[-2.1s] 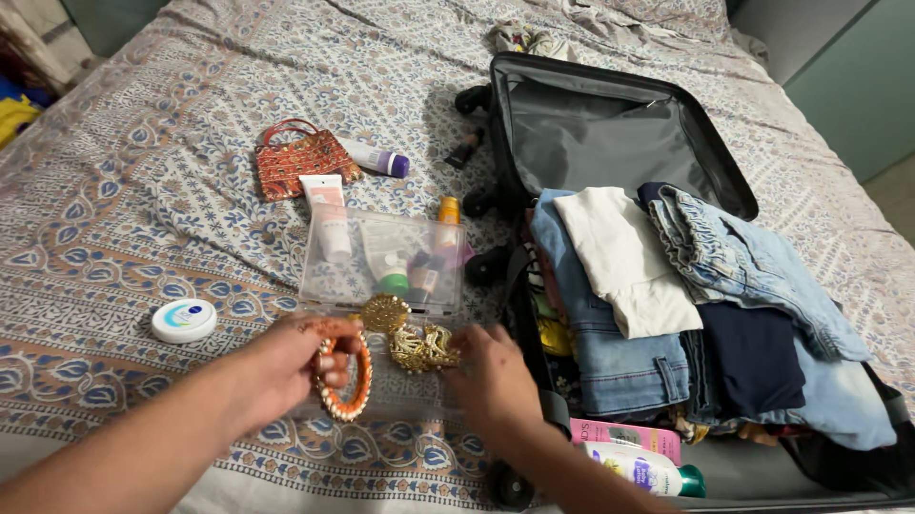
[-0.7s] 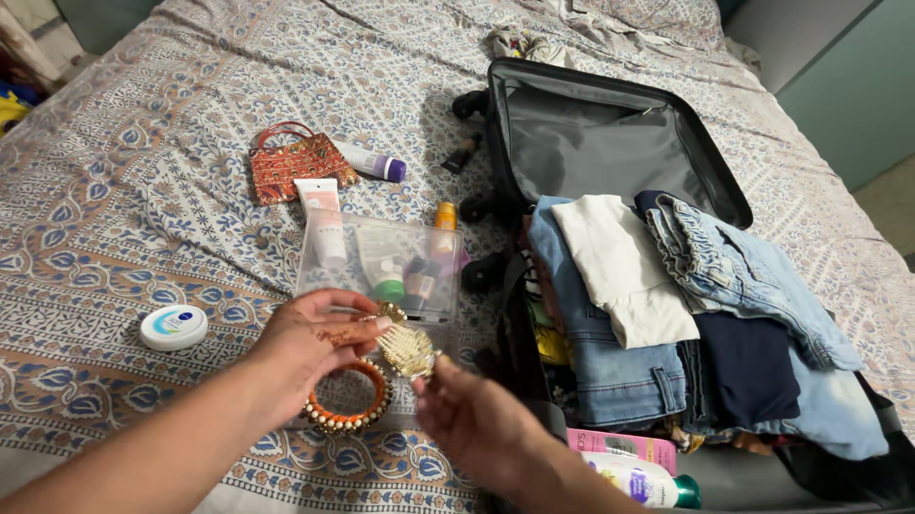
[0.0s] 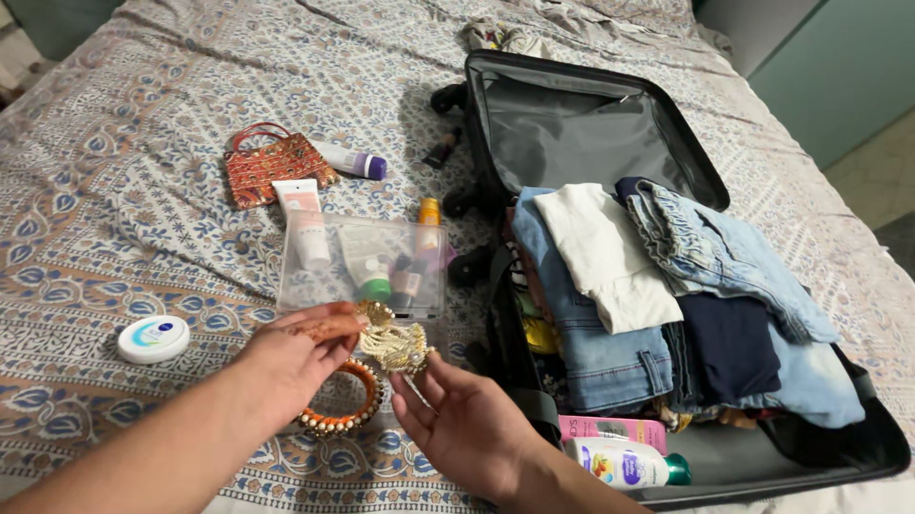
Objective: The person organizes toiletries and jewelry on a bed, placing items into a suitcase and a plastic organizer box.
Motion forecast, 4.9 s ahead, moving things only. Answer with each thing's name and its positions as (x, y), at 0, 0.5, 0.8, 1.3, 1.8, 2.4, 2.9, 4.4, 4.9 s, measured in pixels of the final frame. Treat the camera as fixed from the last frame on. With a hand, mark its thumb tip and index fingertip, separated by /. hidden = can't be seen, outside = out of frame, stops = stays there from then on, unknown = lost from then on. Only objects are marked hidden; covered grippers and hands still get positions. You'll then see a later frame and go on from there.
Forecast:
pearl tassel earring: (392, 343) (398, 332) (384, 329) (393, 326) (336, 333) (295, 345) (317, 357) (335, 365) (357, 383)
pearl tassel earring: (401, 359) (401, 359) (401, 359) (401, 359) (401, 359) (401, 359) (406, 351) (436, 380) (490, 410)
left hand: (336, 311)/(347, 306) (334, 306)/(338, 299) (309, 292)/(319, 287) (312, 293)/(323, 282) (318, 297)/(342, 302) (233, 299)/(293, 312) (277, 319)/(314, 327) (318, 335)/(337, 327) (335, 336)/(355, 331)
right hand: (438, 358)/(418, 360) (442, 342)/(412, 353) (419, 334)/(399, 340) (420, 318)/(389, 309) (388, 356)/(368, 366) (392, 344)/(405, 322) (410, 324)/(408, 325) (423, 319)/(397, 328) (449, 322)/(414, 326)

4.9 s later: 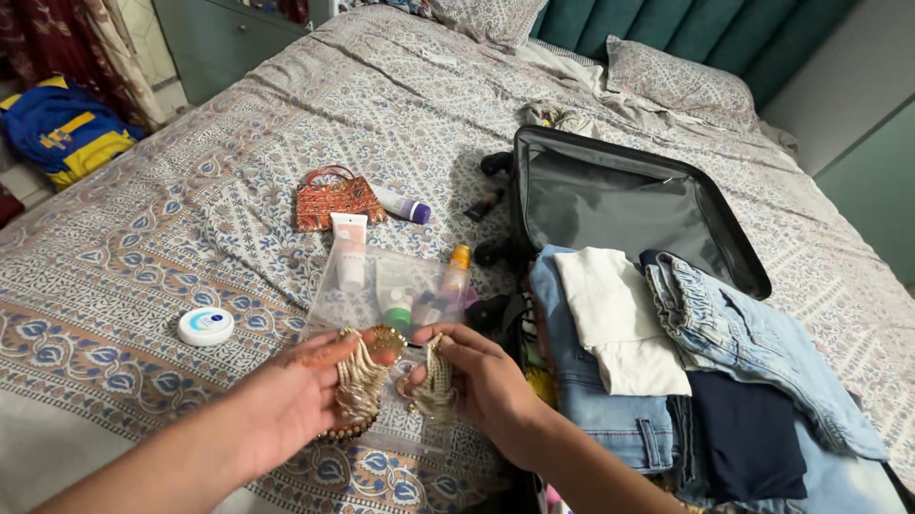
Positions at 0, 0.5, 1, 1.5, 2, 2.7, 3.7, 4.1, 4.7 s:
pearl tassel earring: (359, 380) (365, 372) (379, 432) (395, 417) (401, 402) hidden (406, 364) stops
pearl tassel earring: (433, 383) (423, 382) (399, 425) (414, 415) (417, 402) (406, 410) (412, 372) stops
large round gold earring: (331, 352) (331, 352) (331, 352) (331, 352) (331, 352) (331, 352) (352, 331) (345, 335) (336, 340)
large round gold earring: (382, 343) (382, 343) (382, 343) (382, 343) (382, 343) (382, 343) (377, 370) (375, 383) (399, 358)
left hand: (349, 335)/(368, 337) (336, 312)/(374, 349) (385, 366)/(393, 397) (400, 415)/(390, 381) (384, 379)/(380, 357) (373, 428)/(385, 392) (348, 332)/(361, 323) (389, 355)/(383, 334) (320, 352)/(349, 331)
right hand: (444, 339)/(414, 337) (468, 311)/(405, 340) (412, 393)/(387, 379) (416, 416)/(407, 382) (403, 393)/(407, 391) (399, 372)/(397, 369) (378, 371)/(379, 349) (407, 340)/(408, 339) (416, 343)/(421, 332)

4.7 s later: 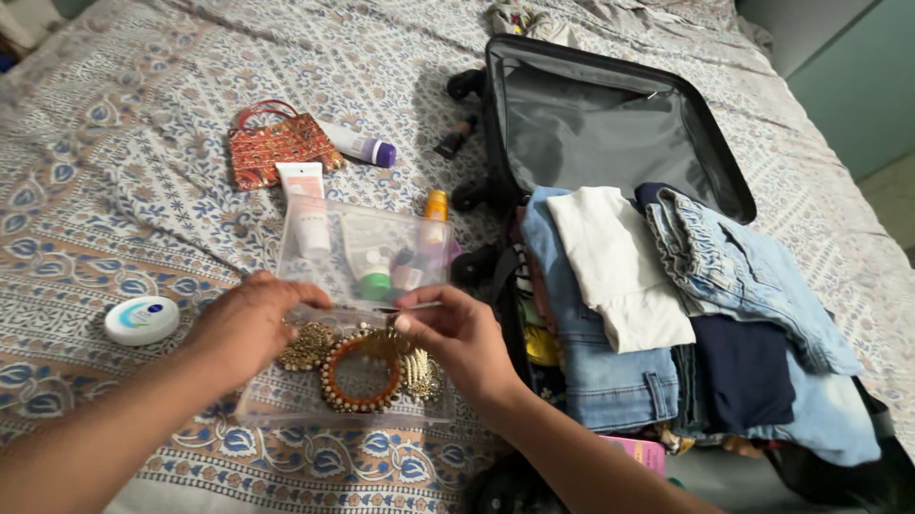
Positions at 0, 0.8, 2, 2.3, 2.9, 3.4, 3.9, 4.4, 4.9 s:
large round gold earring: (306, 346) (322, 308) (328, 352) (333, 334) (341, 335) (321, 328) (311, 346) (307, 354) (329, 370)
large round gold earring: (386, 344) (404, 362) (373, 340) (375, 342) (387, 348) (363, 333) (355, 347) (352, 335) (358, 359)
left hand: (286, 339)/(318, 309) (313, 292)/(313, 290) (324, 308)/(346, 313) (338, 309)/(342, 309) (347, 316)/(352, 314) (323, 306)/(328, 303) (306, 300)/(309, 308) (300, 299)/(305, 314) (340, 344)/(322, 319)
right hand: (403, 325)/(406, 308) (423, 311)/(414, 322) (383, 283)/(366, 286) (380, 306)/(379, 312) (396, 304)/(394, 313) (364, 298)/(366, 299) (361, 287)/(362, 297) (367, 275)/(363, 294) (354, 354)/(355, 308)

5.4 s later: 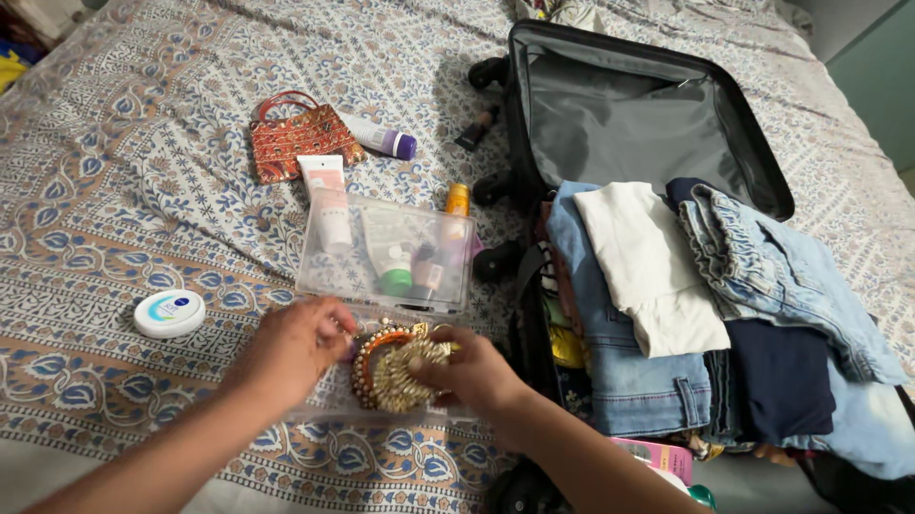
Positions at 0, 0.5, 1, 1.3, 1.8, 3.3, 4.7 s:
large round gold earring: (402, 378) (398, 381) (324, 382) stops
large round gold earring: (417, 366) (409, 376) (338, 380) stops
round silver filigree earring: hidden hidden (347, 279) (343, 312) (337, 392) hidden (375, 329)
left hand: (352, 346)/(349, 331) (328, 326)/(326, 335) (320, 276)/(337, 267) (325, 304)/(343, 294) (354, 351)/(354, 366) (375, 330)/(391, 317) (355, 324)/(387, 310)
right hand: (413, 368)/(424, 343) (410, 385)/(419, 345) (397, 369)/(393, 347) (369, 371)/(374, 357) (361, 374)/(362, 370) (428, 381)/(434, 372) (400, 363)/(413, 344)

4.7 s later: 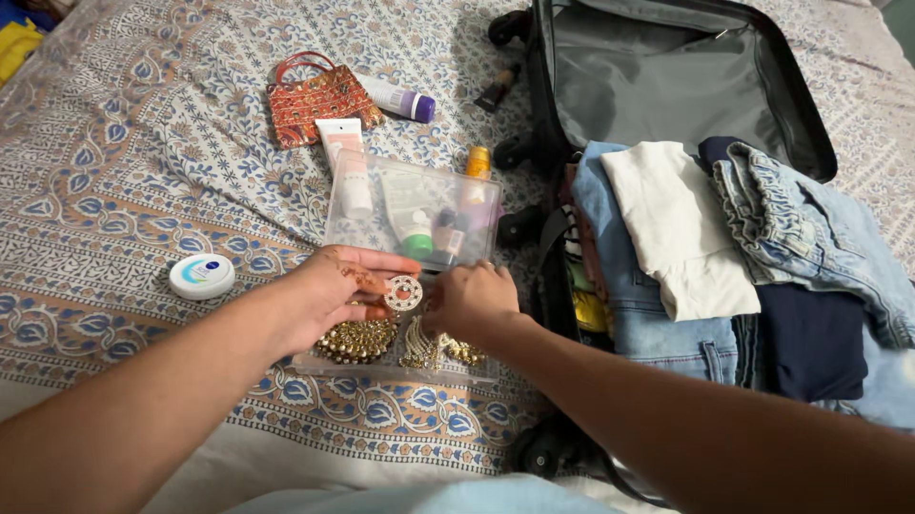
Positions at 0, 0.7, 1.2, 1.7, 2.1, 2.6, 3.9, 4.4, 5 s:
round silver filigree earring: (403, 293) (423, 280) (418, 289) (416, 321) (411, 336) hidden hidden (404, 348) (404, 348)
round silver filigree earring: hidden (479, 267) (454, 298) (450, 337) stops
hoop earring with yellow charm: (474, 298) (474, 298) (474, 298) (474, 298) (474, 298) (464, 294) (496, 289) (446, 302) hidden
left hand: (384, 287)/(414, 274) (406, 270)/(424, 258) (407, 294)/(424, 266) (407, 314)/(414, 284) (397, 337)/(415, 322) (404, 341)/(411, 322) (458, 321)/(474, 301) (428, 295)/(434, 286) (430, 362)/(437, 345)
right hand: (427, 327)/(440, 309) (496, 265)/(483, 271) (468, 309)/(461, 295) (458, 339)/(458, 340) (487, 325)/(490, 315) (463, 299)/(480, 296) (486, 301)/(479, 283) (472, 368)/(476, 351) (488, 345)/(480, 337)

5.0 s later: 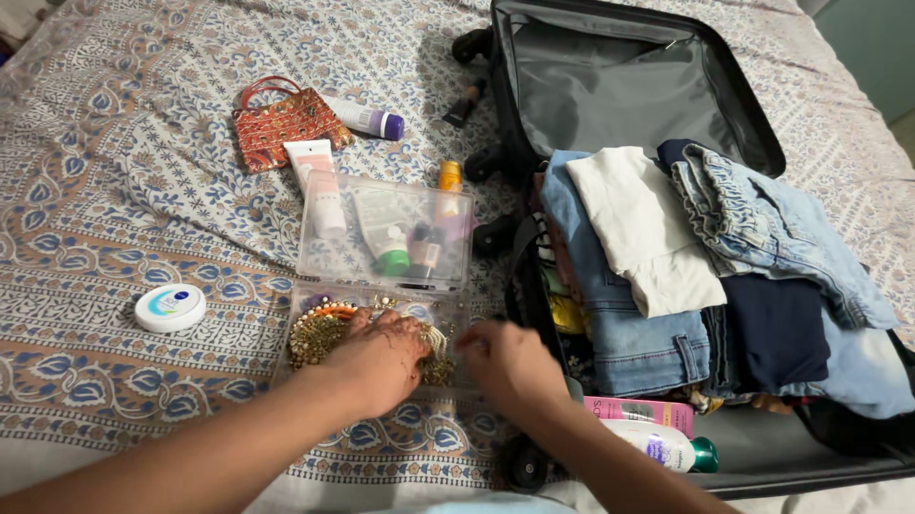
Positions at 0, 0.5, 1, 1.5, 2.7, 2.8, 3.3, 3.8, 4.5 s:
small stud earring: hidden hidden (465, 311) (478, 299) hidden hidden hidden (446, 310) (446, 310)
left hand: (412, 374)/(419, 357) (407, 354)/(420, 332) (383, 287)/(390, 284) (397, 301)/(386, 286) (414, 341)/(420, 336) (410, 338)/(416, 335) (406, 355)/(401, 353) (406, 362)/(401, 358) (404, 367)/(402, 362)
right hand: (469, 353)/(461, 345) (453, 327)/(462, 320) (482, 302)/(473, 317) (500, 292)/(490, 307) (465, 328)/(462, 309) (465, 332)/(464, 306) (472, 335)/(469, 316) (461, 298)/(464, 300) (455, 308)/(464, 305)

